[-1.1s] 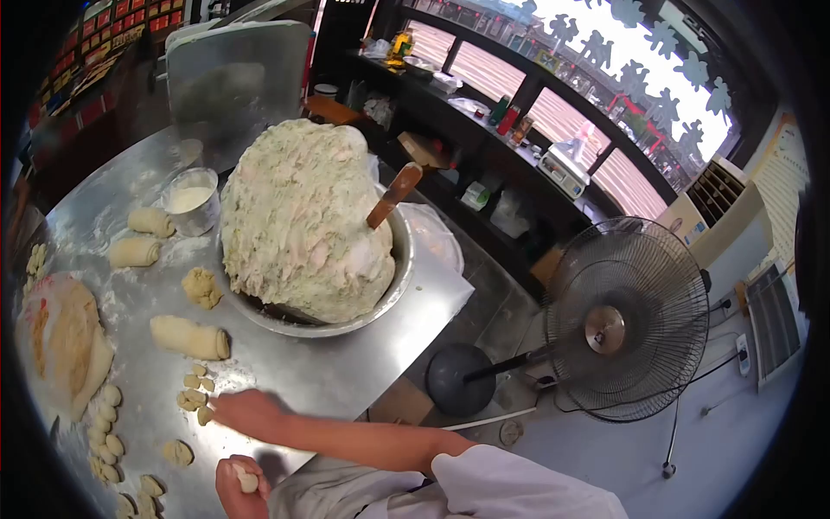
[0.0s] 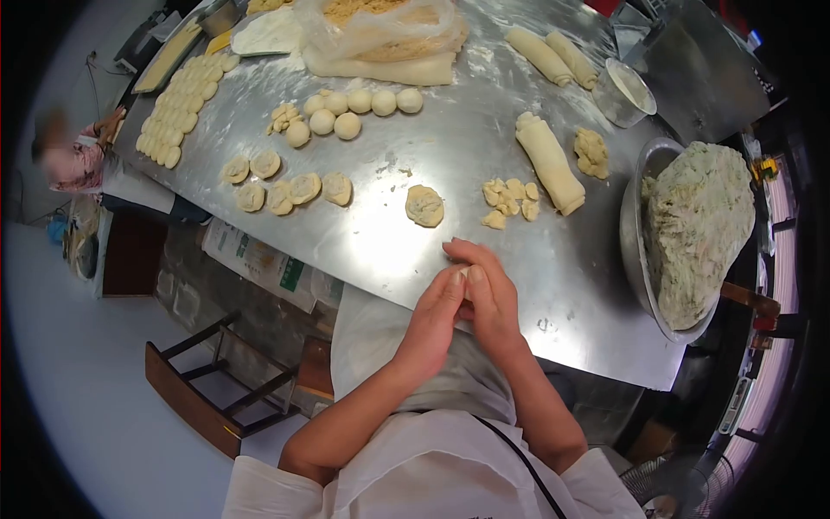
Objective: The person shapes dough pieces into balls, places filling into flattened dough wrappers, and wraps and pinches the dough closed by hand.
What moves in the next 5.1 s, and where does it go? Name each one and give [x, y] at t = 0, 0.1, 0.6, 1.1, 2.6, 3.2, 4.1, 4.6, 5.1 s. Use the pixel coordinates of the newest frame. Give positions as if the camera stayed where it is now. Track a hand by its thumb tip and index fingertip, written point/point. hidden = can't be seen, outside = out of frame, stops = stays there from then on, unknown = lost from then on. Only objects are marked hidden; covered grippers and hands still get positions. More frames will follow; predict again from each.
round dough ball: [464, 275] [466, 283] [461, 284] hidden [371, 123] stops
flattened dough wrapper: [424, 205] [424, 205] [424, 205] [424, 205] [424, 205] [412, 223] [296, 180] [317, 60] [344, 28]
left hand: [455, 273]/[478, 269] [444, 272]/[472, 272] [435, 272]/[471, 270] [493, 278]/[480, 240] [395, 257]/[400, 247] [371, 224]/[380, 208] [280, 164]/[302, 156] [298, 43]/[316, 44] [315, 9]/[339, 8]
right hand: [475, 268]/[459, 251] [480, 260]/[454, 247] [478, 262]/[450, 251] [531, 262]/[523, 240] [417, 160]/[426, 146] [402, 227]/[413, 208] [360, 15]/[364, 5] [386, 5]/outside outside

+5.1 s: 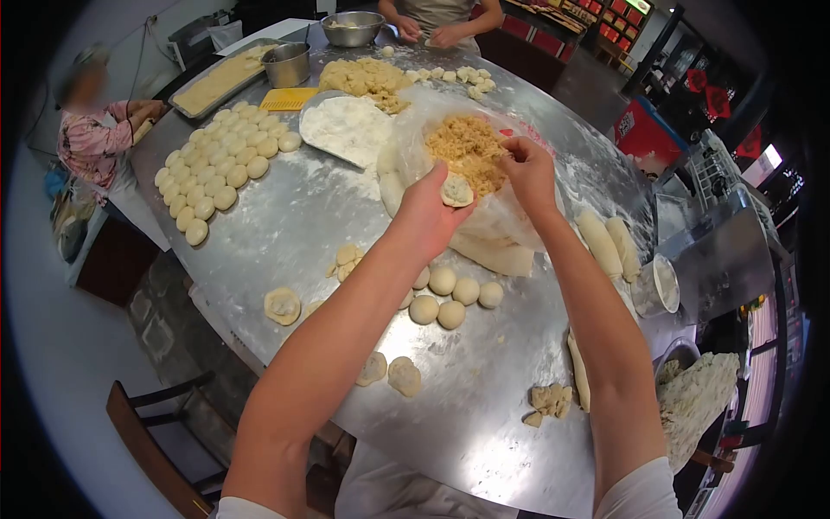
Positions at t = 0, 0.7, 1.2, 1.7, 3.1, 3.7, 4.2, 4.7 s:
flattened dough wrapper: [455, 191] [461, 190] [457, 189] [469, 253] [499, 441] [489, 463] [497, 463] [503, 480]
pinch of orange filling: hidden [470, 192] [459, 181] [475, 245] [508, 446] hidden hidden hidden
left hand: [439, 161]/[458, 162] [459, 177]/[462, 168] [464, 180]/[455, 166] [469, 252]/[478, 243] [494, 433]/[507, 426] [496, 459]/[499, 458] [501, 453]/[514, 448] [506, 481]/[520, 474]
right hand: [496, 158]/[499, 146] [479, 192]/[475, 179] [498, 172]/[499, 166] [470, 288]/[488, 219] [503, 470]/[527, 433] [479, 475]/[486, 448] [486, 482]/[502, 451] [496, 493]/[508, 451]

